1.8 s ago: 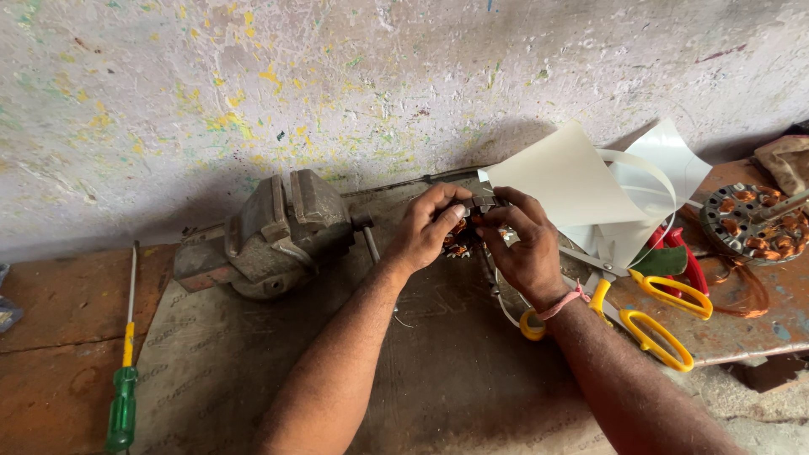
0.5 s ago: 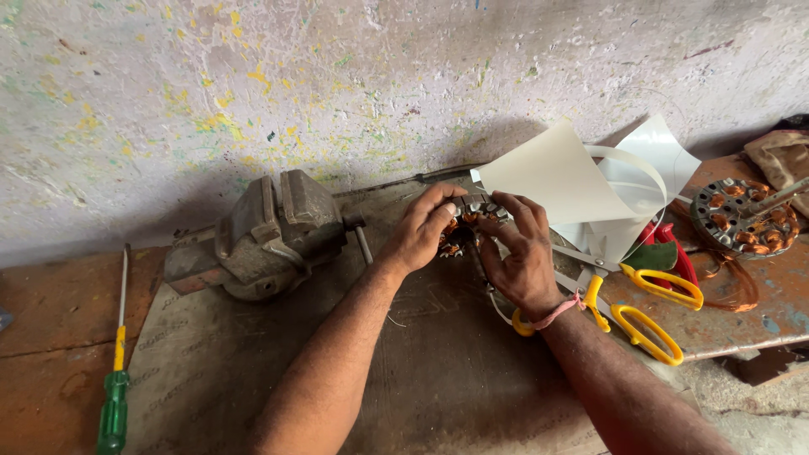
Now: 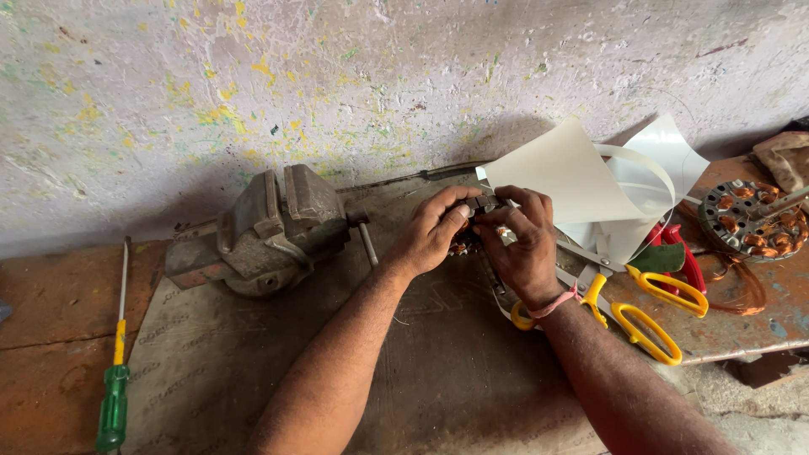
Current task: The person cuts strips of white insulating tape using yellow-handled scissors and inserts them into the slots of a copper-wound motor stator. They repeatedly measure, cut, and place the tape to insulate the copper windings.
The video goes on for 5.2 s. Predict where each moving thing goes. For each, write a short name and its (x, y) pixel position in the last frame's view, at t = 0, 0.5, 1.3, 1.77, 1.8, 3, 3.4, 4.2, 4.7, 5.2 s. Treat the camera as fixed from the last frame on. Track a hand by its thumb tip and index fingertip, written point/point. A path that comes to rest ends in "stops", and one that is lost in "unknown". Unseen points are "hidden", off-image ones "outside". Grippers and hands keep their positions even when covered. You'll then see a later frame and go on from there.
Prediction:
copper-wound motor stator with shaft: (469, 225) (475, 226) (482, 223) (437, 244) stops
wide white insulating strip: (646, 161) (646, 161) (646, 161) (646, 161) (646, 161) (646, 161) (646, 161) (646, 161) (628, 180) (630, 148)
narrow curled white insulating strip: (497, 298) (497, 298) (497, 298) (497, 298) (497, 298) (528, 248) (515, 306) (487, 320) stops
left hand: (466, 207)/(478, 195) (468, 206)/(477, 194) (456, 201)/(452, 173) (438, 209)/(437, 170) (438, 211)/(439, 172) (498, 238)/(500, 212) (514, 259)/(512, 253) (434, 191)/(437, 192) (439, 189)/(437, 181) (451, 192)/(459, 177)
right hand: (477, 229)/(484, 221) (477, 230)/(488, 225) (504, 237)/(506, 193) (496, 246)/(483, 203) (497, 242)/(490, 203) (554, 206)/(559, 192) (526, 239)/(530, 223) (476, 177)/(475, 177) (476, 146)/(480, 146) (460, 228)/(455, 219)

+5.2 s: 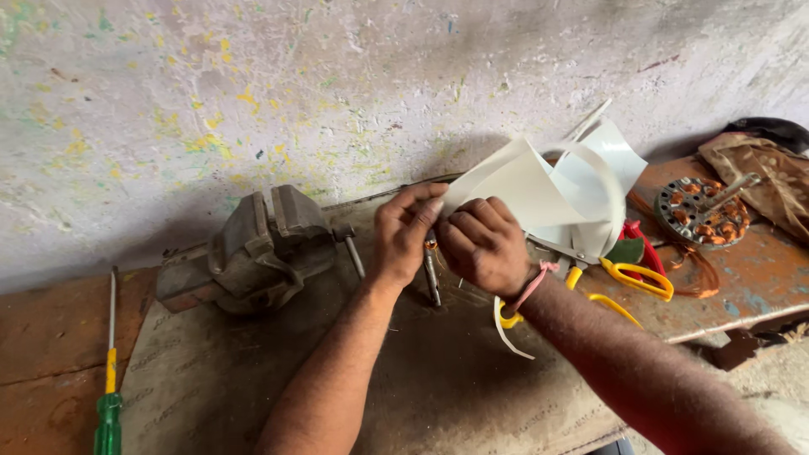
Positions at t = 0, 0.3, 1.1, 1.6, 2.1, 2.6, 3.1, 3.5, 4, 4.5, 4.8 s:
large yellow-handled scissors: (569, 288) (569, 288) (569, 288) (569, 288) (569, 288) (622, 276) (601, 300) (561, 303) (589, 294) (519, 257) (490, 254)
smaller yellow-handled scissors: (593, 264) (593, 264) (593, 264) (594, 287) (595, 248) stops
wide white insulating strip: (575, 149) (558, 149) (568, 169) (574, 172) (559, 178) (550, 185) (558, 175) (555, 157) (560, 156) (551, 146) (551, 150)
left hand: (435, 203)/(441, 189) (432, 201)/(432, 189) (428, 201)/(428, 188) (423, 196)/(421, 184) (425, 199)/(424, 187) (427, 199)/(426, 188) (434, 186)/(432, 176) (445, 172)/(444, 162) (448, 176)/(445, 164) stops
right hand: (445, 234)/(441, 225) (524, 262)/(545, 247) (615, 331)/(615, 269) (603, 316)/(602, 288) (581, 298)/(573, 290) (638, 293)/(619, 263) (586, 317)/(576, 280) (586, 325)/(583, 309) (618, 322)/(609, 289) (551, 304)/(523, 271) (511, 296)/(495, 255)

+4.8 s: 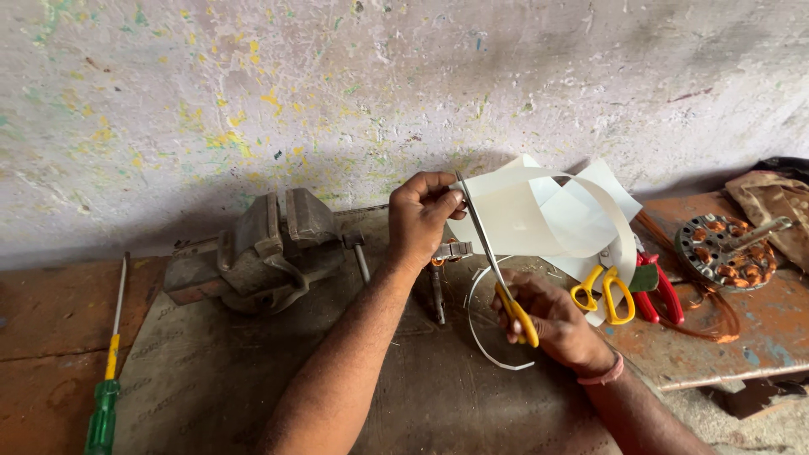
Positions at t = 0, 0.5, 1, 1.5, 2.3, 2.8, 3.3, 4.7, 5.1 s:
large yellow-handled scissors: (498, 276) (496, 277) (497, 277) (498, 278) (498, 279) (544, 295) (566, 322) (569, 314) (569, 314)
wide white insulating strip: (569, 176) (578, 176) (579, 176) (581, 178) (584, 176) (622, 212) stops
small white insulation piece: hidden hidden hidden hidden hidden (460, 192) (467, 199) (486, 240) (487, 239)
left hand: (457, 193)/(455, 181) (458, 193)/(455, 183) (458, 195)/(456, 186) (457, 195)/(455, 187) (458, 196)/(456, 187) (455, 199)/(457, 181) (462, 203)/(463, 188) (443, 250)/(440, 224) (450, 224)/(436, 223)
right hand: (516, 319)/(503, 274) (515, 325)/(498, 277) (514, 325)/(499, 279) (513, 327)/(500, 280) (510, 329)/(498, 282) (559, 345)/(550, 297) (584, 359)/(586, 349) (490, 237)/(490, 239) (488, 237)/(487, 233)

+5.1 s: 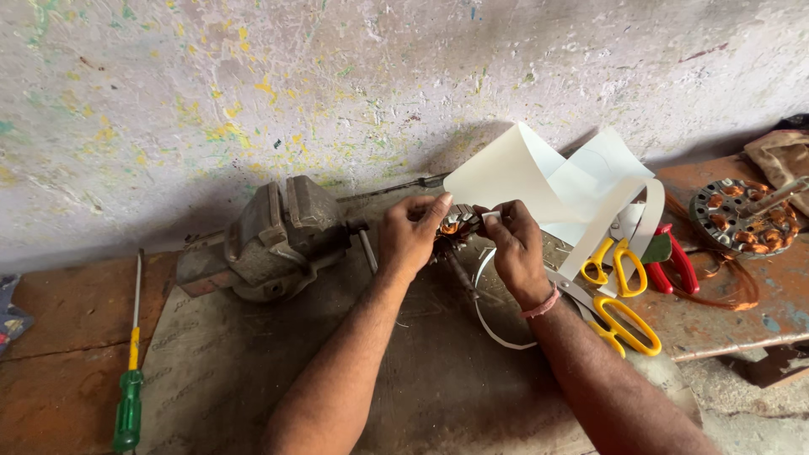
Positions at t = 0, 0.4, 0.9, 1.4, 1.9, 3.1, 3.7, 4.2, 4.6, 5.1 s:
copper-wound motor stator with shaft: (455, 227) (452, 229) (452, 226) (452, 229) (457, 227) (453, 222) (452, 221) (453, 222) (466, 239) (463, 251)
small white insulation piece: (490, 217) (496, 210) (480, 222) (462, 234) hidden (468, 222) (465, 216) (462, 224) (513, 209) (487, 224)
left hand: (452, 204)/(438, 204) (447, 207)/(450, 206) (446, 204)/(447, 210) (451, 206)/(448, 214) (450, 206)/(448, 210) (463, 232)/(455, 208) (464, 231)/(456, 209) (461, 232)/(455, 211) (479, 257)/(485, 217) (485, 227)/(481, 217)
right hand: (492, 215)/(490, 212) (491, 213)/(490, 212) (471, 241)/(461, 217) (461, 238)/(459, 227) (479, 232)/(473, 211) (474, 229)/(473, 222) (476, 222)/(469, 216) (478, 229)/(466, 225) (517, 216)/(519, 210) (498, 226)/(500, 222)

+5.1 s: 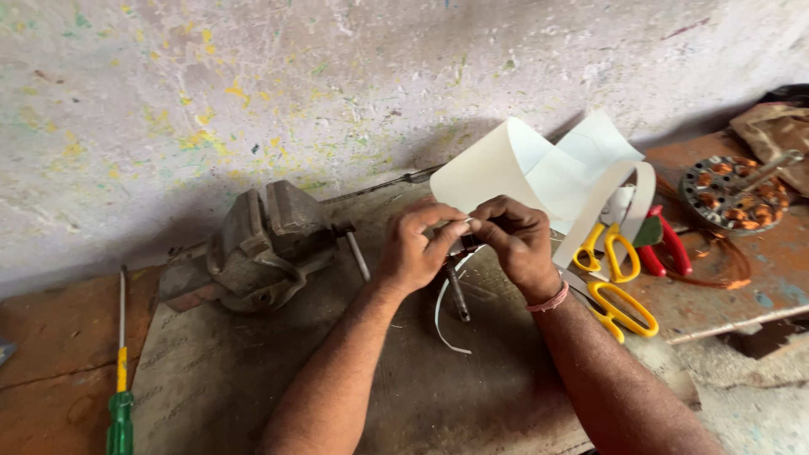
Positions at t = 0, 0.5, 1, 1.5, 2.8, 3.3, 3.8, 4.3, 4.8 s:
large yellow-handled scissors: (576, 283) (565, 279) (580, 259) (664, 202) (503, 259) (504, 259) (579, 288) (569, 270) (571, 275)
small white insulation piece: (466, 221) (453, 197) (441, 166) (443, 173) (456, 163) (455, 163) (432, 162) (468, 198) (477, 212)
left hand: (464, 224)/(460, 214) (446, 194)/(447, 195) (441, 169)/(442, 169) (442, 173)/(443, 174) (457, 166)/(454, 162) (457, 167)/(454, 162) (431, 167)/(430, 160) (468, 201)/(467, 193) (472, 215)/(468, 208)
right hand: (477, 222)/(478, 218) (595, 324)/(592, 295) (618, 292)/(597, 245) (666, 197)/(675, 174) (518, 316)/(503, 273) (516, 317)/(502, 276) (602, 337)/(591, 292) (593, 305)/(595, 300) (480, 221)/(480, 210)

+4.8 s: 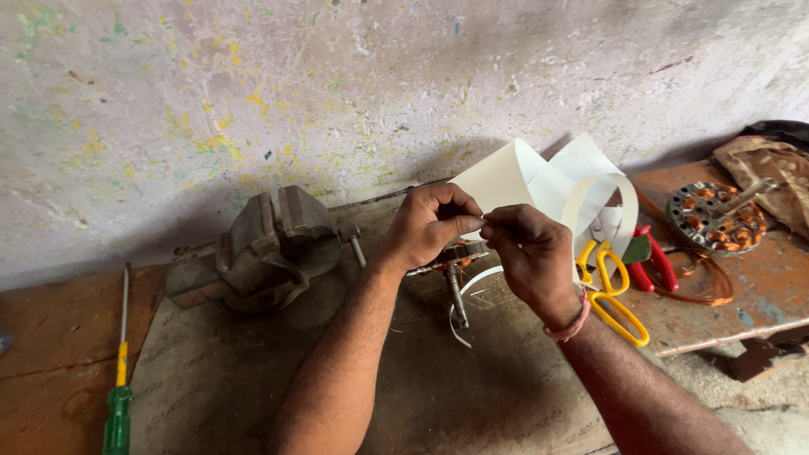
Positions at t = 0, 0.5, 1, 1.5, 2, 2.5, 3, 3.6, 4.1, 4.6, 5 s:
copper-wound motor stator with shaft: (450, 258) (452, 246) (438, 239) (437, 236) (437, 237) (436, 238) (436, 237) stops
small white insulation piece: (484, 221) (493, 227) (441, 235) (442, 234) (443, 233) (444, 232) hidden hidden hidden hidden hidden
left hand: (479, 223)/(476, 217) (465, 238)/(458, 217) (434, 211)/(432, 224) stops
right hand: (486, 229)/(487, 219) (496, 228)/(494, 226) (455, 235)/(449, 233) (449, 245)/(441, 236) (451, 249)/(441, 234) (456, 235)/(450, 230) (450, 238)/(443, 236) (450, 252)/(437, 235) (441, 256)/(436, 242) stops

